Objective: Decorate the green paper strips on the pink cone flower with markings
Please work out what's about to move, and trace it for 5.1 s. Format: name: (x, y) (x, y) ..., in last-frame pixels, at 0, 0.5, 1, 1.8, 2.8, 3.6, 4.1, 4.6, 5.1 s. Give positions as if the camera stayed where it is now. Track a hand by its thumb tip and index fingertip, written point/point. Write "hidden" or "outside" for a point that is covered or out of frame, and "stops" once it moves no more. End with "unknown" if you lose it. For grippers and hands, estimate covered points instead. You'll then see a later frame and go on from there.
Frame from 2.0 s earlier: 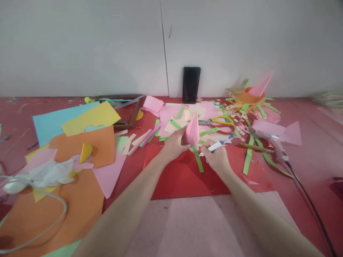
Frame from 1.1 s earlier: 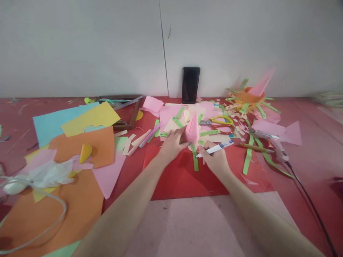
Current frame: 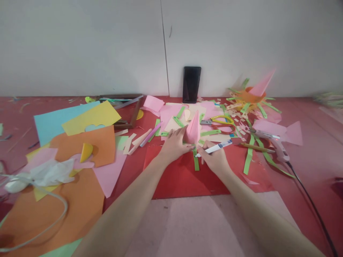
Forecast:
white marker pen with blue label: (214, 148) (214, 147) (222, 147) (216, 146) (217, 145) (215, 146) stops
right hand: (199, 148)/(206, 156) (200, 147)/(208, 155) (206, 142)/(214, 153) (203, 145)/(209, 154) (203, 147)/(209, 154) (203, 148)/(210, 155) stops

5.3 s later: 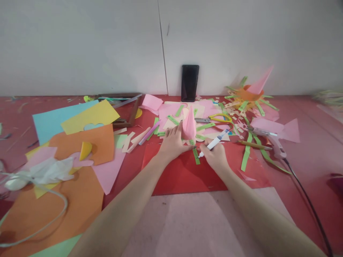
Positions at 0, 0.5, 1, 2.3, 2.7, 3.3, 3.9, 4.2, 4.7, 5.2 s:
white marker pen with blue label: (213, 143) (225, 147) (224, 151) (220, 154) stops
left hand: (194, 145)/(185, 123) (199, 155)/(202, 152) (207, 187)/(204, 170) (206, 190)/(205, 174) stops
right hand: (202, 146)/(210, 152) (210, 143)/(215, 151) (206, 145)/(214, 157) (205, 151)/(214, 160) (203, 151)/(213, 161) (203, 151)/(211, 161) (203, 150)/(211, 161) (204, 151)/(214, 160) stops

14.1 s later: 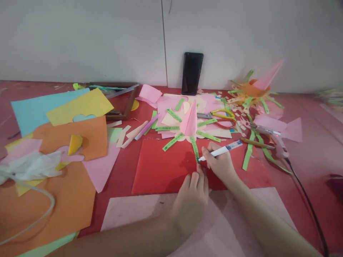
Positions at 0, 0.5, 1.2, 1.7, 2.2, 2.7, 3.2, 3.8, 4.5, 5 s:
white marker pen with blue label: (220, 151) (222, 151) (222, 151) (221, 151) (221, 151) (220, 152) (222, 150) (221, 150) (230, 147) (220, 149)
right hand: (203, 149)/(213, 159) (205, 147)/(213, 159) (205, 147)/(214, 158) (203, 147)/(213, 159) (203, 148)/(212, 159) (202, 149)/(212, 159) (205, 148)/(213, 158) (204, 147)/(212, 159) (212, 141)/(220, 152) (203, 146)/(211, 156)

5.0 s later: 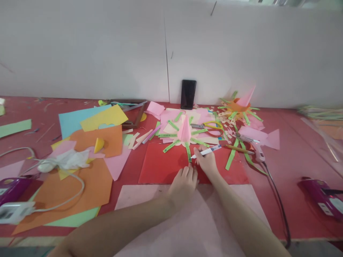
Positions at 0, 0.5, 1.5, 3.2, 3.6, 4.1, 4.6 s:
pink paper cone flower with green strips and cream base: (185, 133) (185, 133) (185, 133) (185, 133) (185, 133) (184, 127) (196, 116)
white marker pen with blue label: (206, 151) (204, 152) (213, 152) (191, 107) (201, 115) (206, 120) (229, 112)
left hand: (196, 179)/(194, 168) (200, 183)/(195, 169) (199, 184)/(195, 168) (191, 179)/(193, 173) (198, 183)/(193, 170) (193, 167)/(193, 160) (164, 107)/(163, 114)
right hand: (194, 149)/(200, 157) (195, 150)/(201, 157) (201, 146)/(205, 155) (187, 103)/(192, 106) (189, 106)/(185, 111) (195, 110)/(193, 113) (221, 97)/(218, 99)

